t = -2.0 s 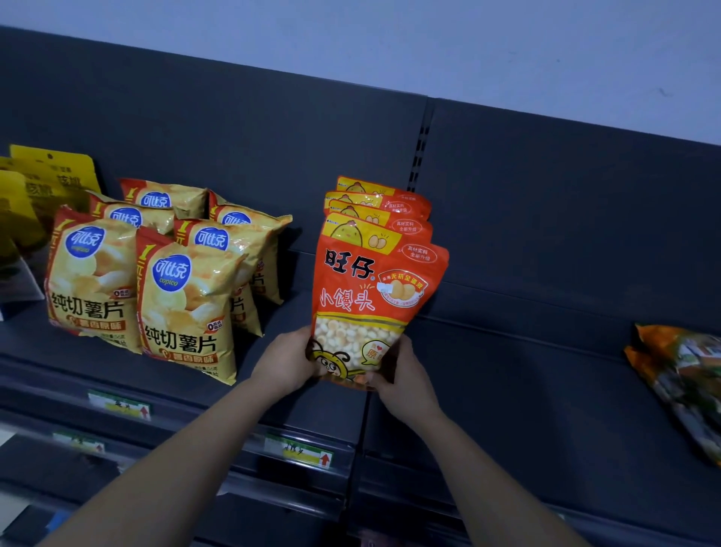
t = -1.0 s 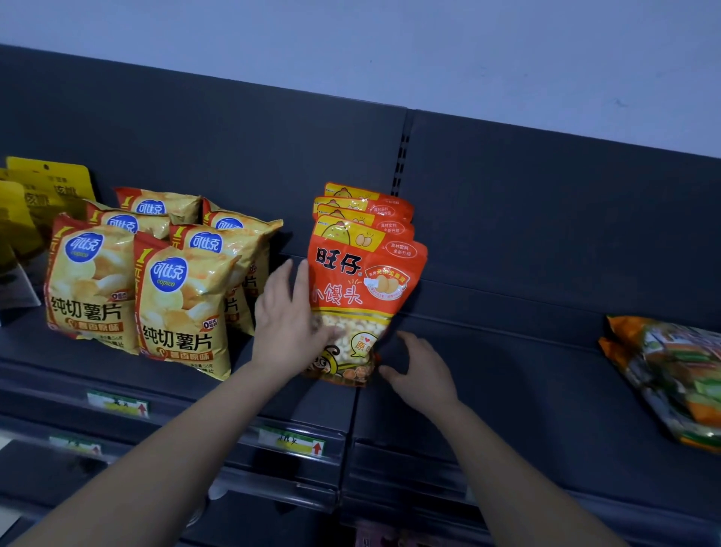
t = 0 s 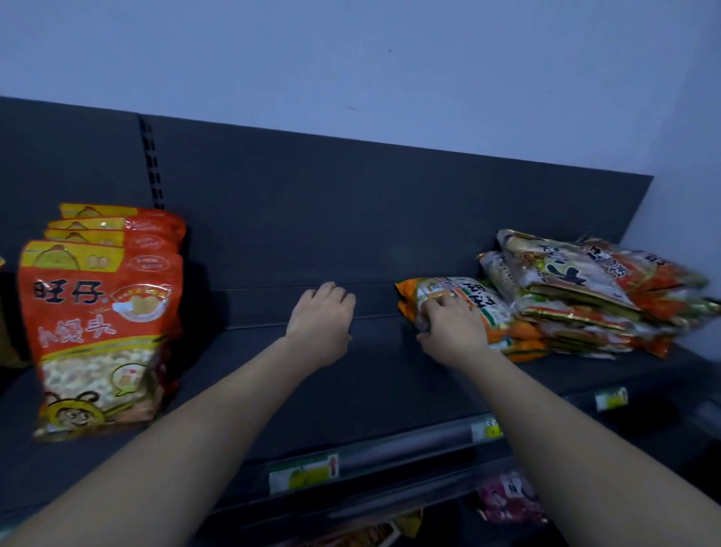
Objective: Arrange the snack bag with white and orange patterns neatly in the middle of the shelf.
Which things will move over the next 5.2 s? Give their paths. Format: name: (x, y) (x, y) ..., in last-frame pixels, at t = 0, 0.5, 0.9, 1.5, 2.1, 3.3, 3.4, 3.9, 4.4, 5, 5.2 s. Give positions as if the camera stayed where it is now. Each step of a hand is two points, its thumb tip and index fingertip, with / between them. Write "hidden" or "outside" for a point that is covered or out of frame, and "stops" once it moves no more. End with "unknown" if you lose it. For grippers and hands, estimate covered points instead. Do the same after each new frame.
orange and white senbei cracker bag: (467, 307) (460, 312) (449, 301) (425, 258) (403, 295) (306, 295) (307, 295) (313, 288) (310, 249) stops
orange and white senbei cracker bag: (496, 350) (496, 350) (496, 350) (496, 350) (496, 350) (496, 350) (496, 350) (476, 321) (451, 343) (450, 341) (439, 329)
left hand: (354, 328)/(353, 290) (428, 337)/(421, 305) (438, 328)/(425, 298) (416, 269)/(396, 262) (425, 299)/(395, 268) (294, 297)/(255, 273) (294, 298)/(251, 275) (361, 292)/(344, 257) (423, 336)/(388, 337) (402, 334)/(405, 331) (391, 318)/(398, 316)
right hand: (416, 332)/(426, 305) (483, 348)/(477, 313) (480, 307)/(473, 301) (450, 239)/(454, 241) (433, 244)/(428, 242) (350, 287)/(353, 281) (350, 287)/(350, 286) (431, 306)/(442, 308) (428, 327)/(418, 324) (452, 315)/(455, 311) (443, 315)/(452, 307)

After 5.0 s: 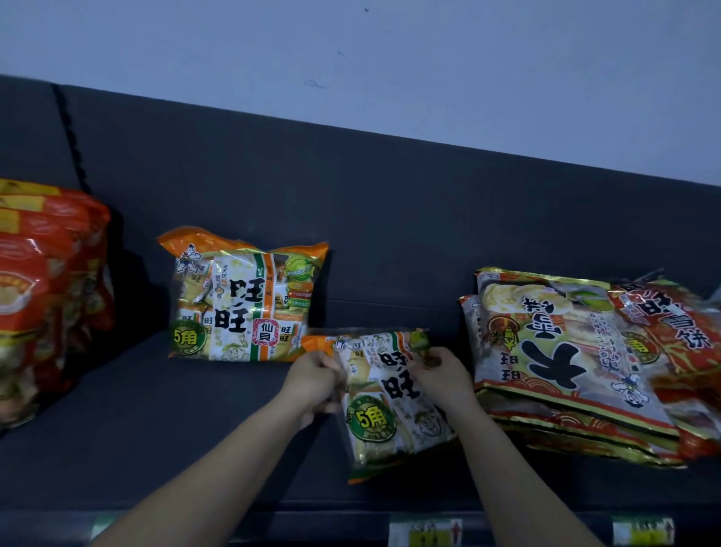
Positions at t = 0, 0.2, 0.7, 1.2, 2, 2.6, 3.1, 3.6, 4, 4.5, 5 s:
orange and white senbei cracker bag: (385, 397) (366, 380) (278, 350) (234, 332) (244, 330) (220, 329) stops
bunch of white and gold large rice cracker bags: (563, 355) (563, 355) (563, 355) (563, 355) (563, 355) (521, 352) (477, 365) (475, 366) (440, 392) (446, 336) (456, 294)
left hand: (336, 372)/(336, 370) (316, 352)/(317, 351) (211, 339)/(204, 341) (183, 341)/(162, 307) (209, 314)/(191, 262) (480, 382)/(452, 341) (469, 380)/(437, 375) (464, 359)/(463, 269) (429, 371)/(411, 313) (432, 324)/(407, 283) (414, 279)/(404, 292)
right hand: (410, 359)/(423, 353) (393, 358)/(419, 347) (348, 356)/(352, 343) (296, 354)/(291, 334) (316, 340)/(339, 312) (531, 347)/(582, 319) (497, 353)/(516, 329) (483, 335)/(475, 295) (508, 293)/(506, 293) (503, 358)/(517, 365) (528, 359)/(523, 351)

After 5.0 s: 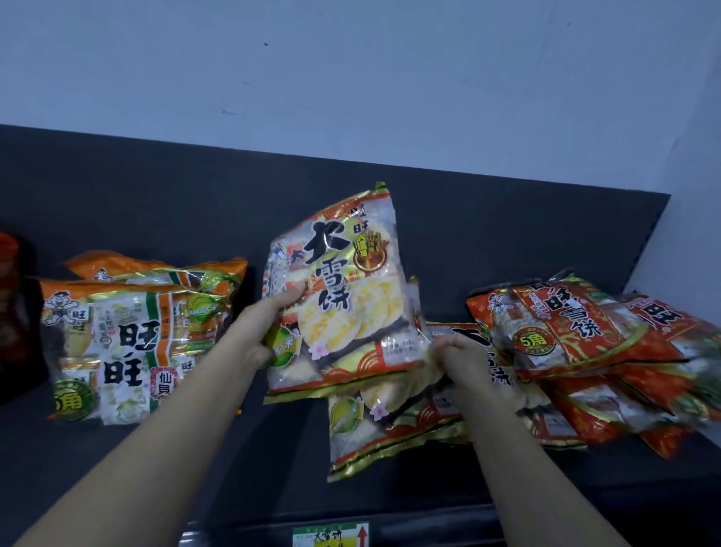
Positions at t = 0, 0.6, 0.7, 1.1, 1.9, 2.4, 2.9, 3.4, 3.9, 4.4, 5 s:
bunch of white and gold large rice cracker bags: (341, 299) (339, 344) (338, 332) (322, 324) (321, 310) (323, 311) (341, 309) stops
white and gold large rice cracker bag: (505, 378) (505, 378) (505, 378) (505, 378) (505, 378) (468, 350) (475, 360) (513, 302) (539, 330) (499, 391) (341, 407)
white and gold large rice cracker bag: hidden hidden hidden hidden hidden hidden hidden (487, 408) (474, 407) (469, 414) (428, 409)
left hand: (312, 288)/(309, 302) (313, 350)/(300, 331) (315, 343)/(290, 318) (305, 365)/(281, 321) (305, 344)/(274, 313) (365, 338)/(357, 304) (466, 399)/(457, 393) (423, 354)/(401, 318) (396, 354)/(390, 313) (357, 387)/(358, 333) (276, 407)/(285, 348)
right hand: (438, 358)/(429, 351) (403, 325)/(400, 316) (404, 299)/(389, 300) (336, 365)/(370, 308) (355, 335)/(376, 297) (413, 334)/(428, 320) (491, 366)/(489, 351) (485, 391)/(484, 381) (464, 399)/(470, 405) (443, 424)/(499, 400) (412, 407)/(437, 397)

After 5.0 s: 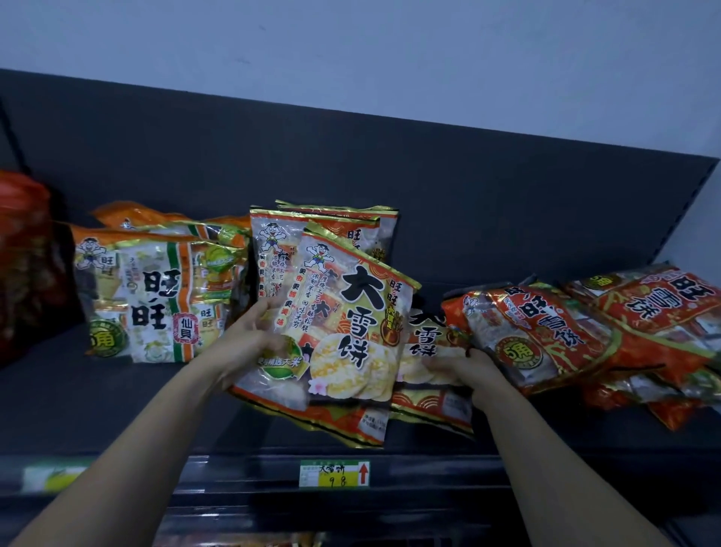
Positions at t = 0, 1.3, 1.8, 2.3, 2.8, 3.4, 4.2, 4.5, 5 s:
white and gold large rice cracker bag: (336, 333) (318, 309) (314, 323) (334, 235) stops
white and gold large rice cracker bag: (434, 367) (464, 203) (407, 224) (322, 327) (331, 322) stops
left hand: (287, 353)/(296, 299) (295, 335)/(271, 306) (290, 330)/(270, 307) (303, 342)/(282, 306) (302, 363)/(286, 307) (271, 269)/(291, 282) (308, 347)/(293, 301) (309, 313)/(248, 233) (308, 297)/(283, 218)
right hand: (418, 363)/(444, 357) (435, 253)/(497, 219) (415, 264)/(449, 228) (346, 339)/(362, 305) (339, 365)/(370, 307) (345, 346)/(375, 297) (347, 339)/(382, 288) (348, 303)/(390, 255) (367, 288)/(387, 260)

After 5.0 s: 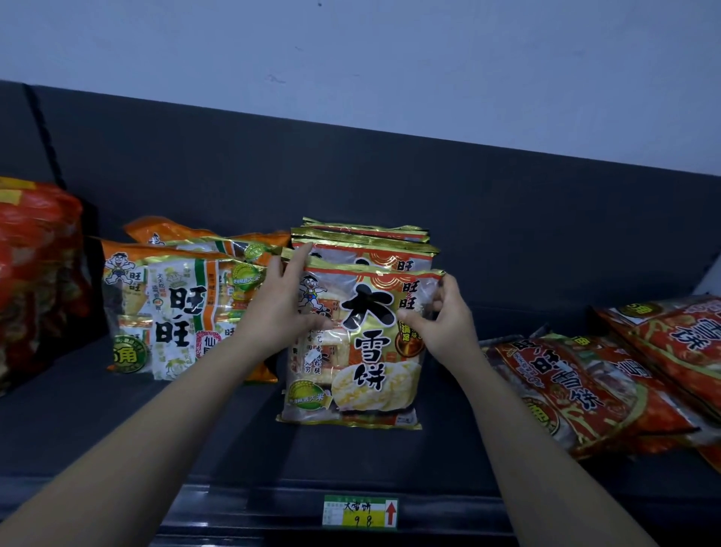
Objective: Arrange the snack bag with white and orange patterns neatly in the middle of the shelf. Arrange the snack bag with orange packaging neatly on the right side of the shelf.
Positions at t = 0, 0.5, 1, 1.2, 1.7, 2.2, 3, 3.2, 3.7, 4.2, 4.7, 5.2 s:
white and gold large rice cracker bag: (358, 341) (361, 345) (340, 342) stops
red-orange snow cracker bag: (558, 392) (558, 392) (548, 400) (551, 398) (543, 397) (500, 323) (489, 318) (490, 318) (491, 284) stops
red-orange snow cracker bag: (676, 342) (676, 342) (676, 342) (676, 342) (676, 342) (676, 342) outside outside outside outside (658, 319) (529, 348)
left hand: (337, 321)/(315, 238) (374, 318)/(367, 265) (491, 402)/(491, 377) (518, 395)/(495, 385) (525, 373)/(488, 374) (484, 318)/(450, 285) (488, 317)/(458, 273) (544, 315)/(537, 276) (668, 323)/(619, 308) (660, 345)/(662, 328) (594, 303)/(581, 296) (500, 323)/(468, 298)
right hand: (397, 312)/(419, 284) (444, 329)/(463, 305) (548, 376)/(566, 353) (567, 374)/(594, 366) (586, 363)/(595, 375) (562, 334)/(553, 334) (638, 359)/(711, 329) (681, 367)/(696, 333) outside outside outside/(681, 325) (589, 319)/(568, 333)

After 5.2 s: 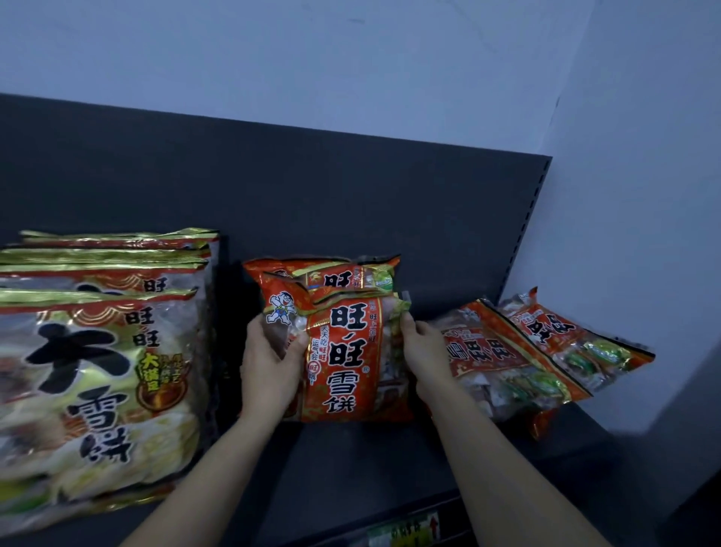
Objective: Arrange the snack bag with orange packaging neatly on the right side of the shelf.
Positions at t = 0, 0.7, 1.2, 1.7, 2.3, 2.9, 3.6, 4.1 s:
red-orange snow cracker bag: (340, 355) (331, 359) (314, 354) stops
red-orange snow cracker bag: (496, 363) (502, 366) (485, 356) (480, 332) (567, 313) (571, 323) (563, 364) (546, 367)
left hand: (306, 332)/(272, 307) (356, 372)/(347, 313) (437, 346)/(443, 314) (443, 379)/(449, 354) (493, 329)/(488, 314) (494, 339)/(503, 313) (504, 344)/(484, 309) (510, 330)/(492, 343)
right hand: (405, 309)/(392, 326) (455, 327)/(465, 329) (504, 367)/(557, 370) (495, 356)/(504, 362) (636, 325)/(614, 310) (651, 350)/(634, 332) (650, 371)/(636, 354) (633, 366)/(621, 345)

